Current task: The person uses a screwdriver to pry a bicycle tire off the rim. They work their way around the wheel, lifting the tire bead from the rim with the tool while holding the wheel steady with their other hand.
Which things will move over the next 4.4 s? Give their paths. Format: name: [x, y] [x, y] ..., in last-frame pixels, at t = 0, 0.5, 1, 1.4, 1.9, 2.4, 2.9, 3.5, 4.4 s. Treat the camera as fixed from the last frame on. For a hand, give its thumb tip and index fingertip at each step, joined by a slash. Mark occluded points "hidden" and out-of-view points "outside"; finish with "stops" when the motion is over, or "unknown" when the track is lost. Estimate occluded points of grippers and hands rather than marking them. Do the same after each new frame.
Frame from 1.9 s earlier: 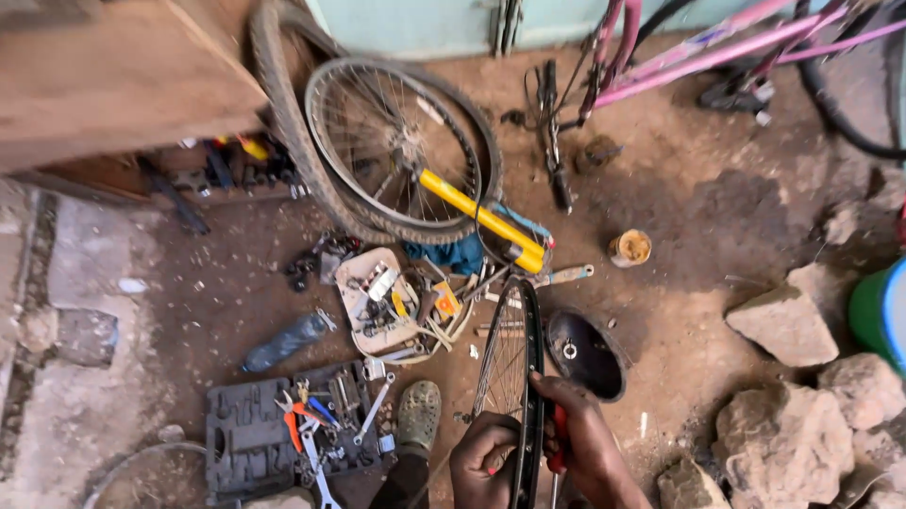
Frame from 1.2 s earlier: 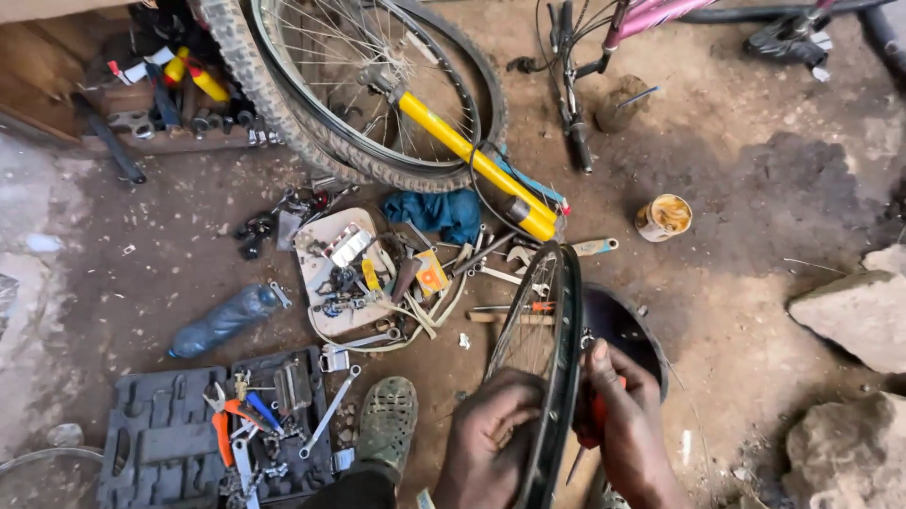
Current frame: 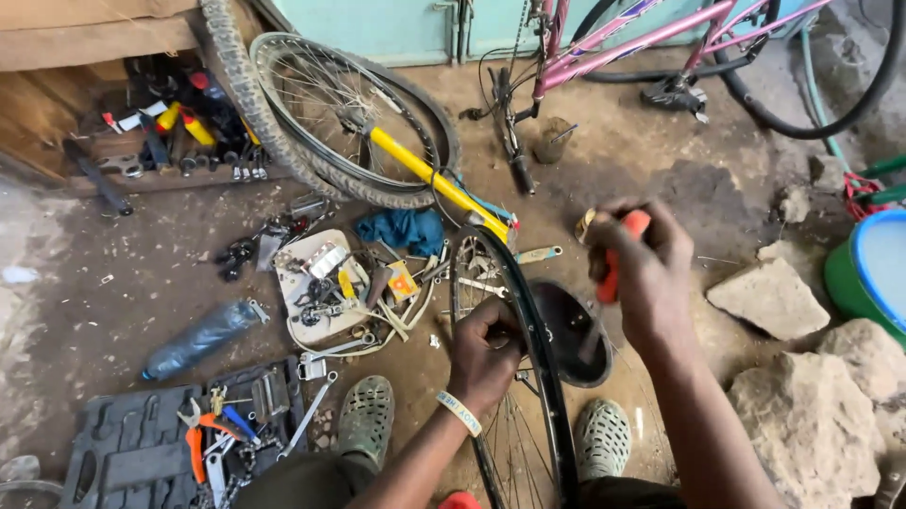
black spoked bicycle wheel rim: [520, 382] [487, 381] [473, 349] [492, 352] [485, 355] [483, 348] [493, 354] [485, 356] [482, 360]
orange-handled screwdriver: [610, 280] [563, 389] [539, 366] [596, 254] [543, 274] [537, 268] [589, 228] [538, 251] [536, 260]
left hand: [526, 333]/[524, 334] [504, 332]/[504, 326] [498, 311]/[480, 320] [514, 333]/[501, 326] [511, 344]/[502, 341] [506, 330]/[502, 321] [525, 323]/[517, 338] stops
right hand: [592, 230]/[598, 230] [517, 320]/[524, 334] [498, 305]/[513, 318] [608, 212]/[610, 208] [516, 269]/[532, 273] [521, 270]/[522, 260] [603, 195]/[621, 174] [546, 231]/[544, 204] [541, 264]/[537, 216]

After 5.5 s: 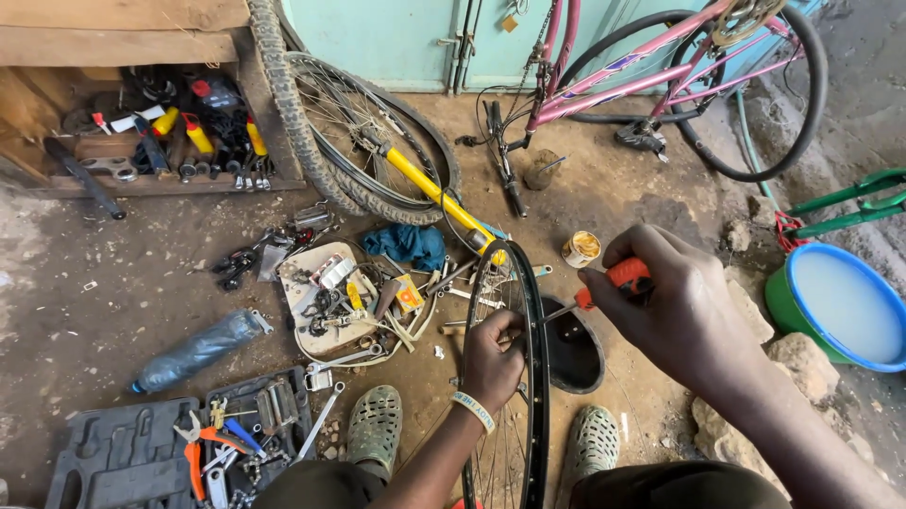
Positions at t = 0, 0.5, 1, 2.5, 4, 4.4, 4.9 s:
orange-handled screwdriver: [600, 288] [587, 284] [581, 283] [584, 278] [590, 297] [586, 289] [584, 299]
left hand: [534, 339]/[537, 333] [533, 340]/[536, 335] [542, 339]/[542, 337] stops
right hand: [587, 278]/[617, 276] [575, 273]/[602, 271] [564, 268]/[594, 261] [571, 298]/[574, 256] [580, 300]/[599, 292] [572, 302]/[597, 282] [575, 293]/[605, 280]

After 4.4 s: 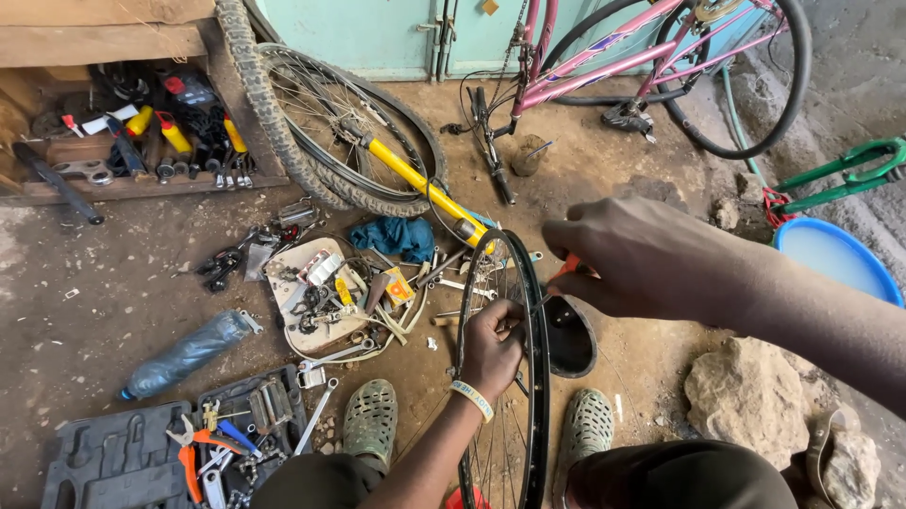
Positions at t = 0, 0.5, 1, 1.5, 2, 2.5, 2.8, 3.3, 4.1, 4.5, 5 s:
black spoked bicycle wheel rim: [507, 379] [506, 379] [508, 377] [507, 367] [522, 338] [540, 335] [547, 332] [552, 333] stops
orange-handled screwdriver: [565, 273] [564, 283] [564, 281] [650, 265] [584, 323] [589, 333] [586, 334] [591, 330] [610, 322] [611, 325] [598, 325]
left hand: [537, 323]/[534, 322] [531, 321]/[526, 326] [532, 320]/[526, 329] [527, 319]/[536, 318] [539, 322]/[529, 323] [551, 335]/[552, 330] [549, 330]/[553, 328] [560, 335]/[566, 330] [563, 325]/[567, 323] [568, 333]/[581, 324] [559, 329]/[560, 328]
right hand: [551, 287]/[576, 265] [556, 277]/[585, 264] [558, 296]/[570, 280] [654, 251]/[673, 234] [557, 280]/[556, 288] [557, 286]/[566, 292] [558, 285]/[570, 293] [560, 287]/[571, 289] [565, 276]/[575, 287] [569, 284]/[578, 294] [557, 278]/[572, 290]

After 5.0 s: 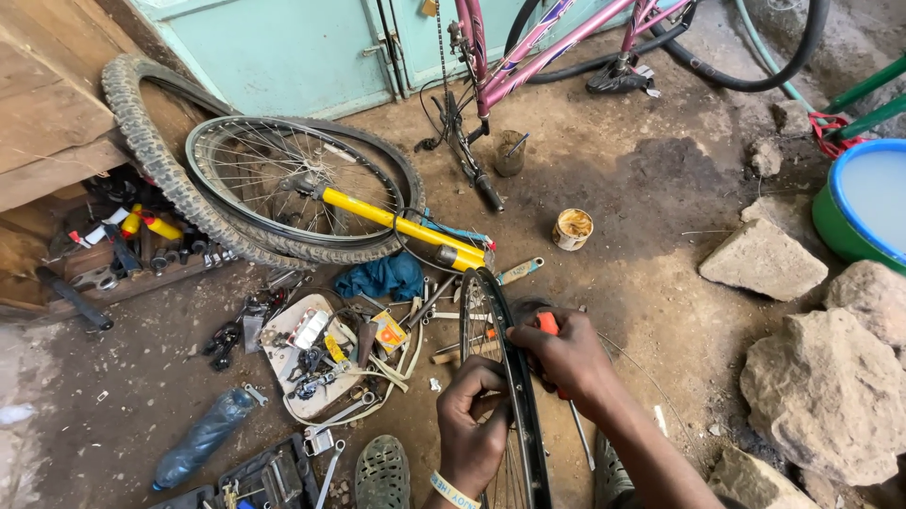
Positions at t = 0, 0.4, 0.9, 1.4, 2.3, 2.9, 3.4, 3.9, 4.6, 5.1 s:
black spoked bicycle wheel rim: [510, 399] [507, 396] [500, 397] [503, 395] [496, 408] [478, 412] [456, 395] [470, 402] [476, 403] [486, 398]
orange-handled screwdriver: [565, 385] [559, 385] [550, 386] [559, 384] [543, 402] [589, 380] [589, 415] [552, 329] [533, 377] [537, 378]
left hand: [515, 399]/[513, 400] [517, 399]/[521, 387] [511, 399]/[505, 400] [511, 401]/[523, 390] [521, 409]/[521, 407] [499, 396]/[511, 375] [491, 390]/[497, 389] [512, 407]/[525, 400] [490, 397]/[467, 428] [492, 388]/[495, 387]
right hand: [509, 331]/[527, 346] [506, 330]/[525, 345] [494, 331]/[517, 349] [504, 329]/[523, 345] [511, 408]/[513, 387] [568, 336]/[565, 350] [588, 376]/[588, 381] [506, 267]/[510, 284] [471, 340]/[479, 338] [490, 343]/[495, 332]

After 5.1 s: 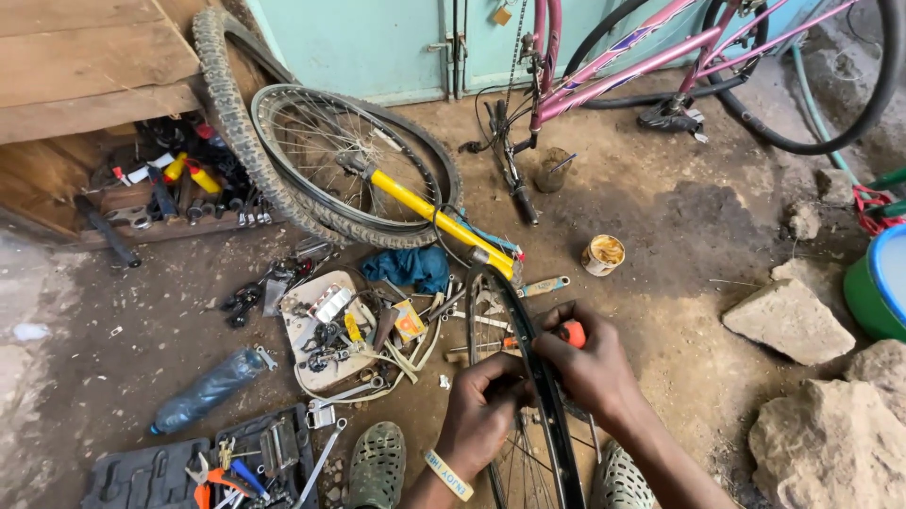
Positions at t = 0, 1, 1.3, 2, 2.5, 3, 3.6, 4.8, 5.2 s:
black spoked bicycle wheel rim: [527, 396] [517, 394] [515, 390] [516, 388] [508, 389] [510, 392] [511, 401] [488, 425] [498, 428]
orange-handled screwdriver: [583, 385] [588, 388] [583, 392] [618, 326] [575, 323] [575, 328] [595, 359] [505, 410] [527, 397]
left hand: [532, 387]/[538, 386] [516, 397]/[528, 394] [526, 386]/[532, 385] [534, 390]/[535, 397] [525, 384]/[528, 394] [524, 387]/[533, 389] [522, 397]/[533, 401] [507, 401]/[504, 402] [508, 407]/[508, 403]
right hand: [541, 343]/[546, 333] [550, 343]/[557, 341] [541, 330]/[556, 337] [618, 270]/[650, 279] [568, 271]/[593, 280] [572, 275]/[598, 285] [564, 355]/[626, 365] [496, 421]/[512, 411] [502, 408]/[545, 390]

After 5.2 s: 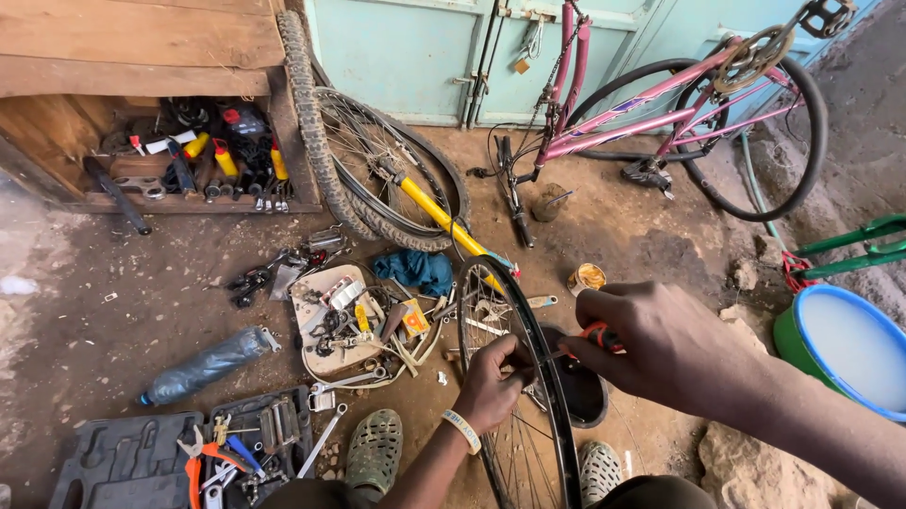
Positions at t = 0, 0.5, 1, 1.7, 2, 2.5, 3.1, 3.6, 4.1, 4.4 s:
orange-handled screwdriver: [583, 339] [590, 345] [595, 343] [602, 343] [595, 354] [598, 361] [607, 367] [608, 369] [616, 359] [615, 359]
left hand: [528, 378]/[533, 371] [531, 380]/[538, 370] [536, 381]/[547, 372] [550, 378]/[551, 376] [548, 384]/[549, 380] [545, 389]/[550, 382] [561, 389]/[566, 384] [552, 392]/[558, 385] stops
right hand: [564, 346]/[596, 335] [570, 346]/[603, 338] [576, 335]/[611, 338] [601, 356]/[605, 346] [587, 364]/[623, 354] [605, 365]/[612, 366] [642, 359]/[631, 366] [628, 377]/[604, 361] [611, 367]/[631, 363] [616, 368]/[616, 361]

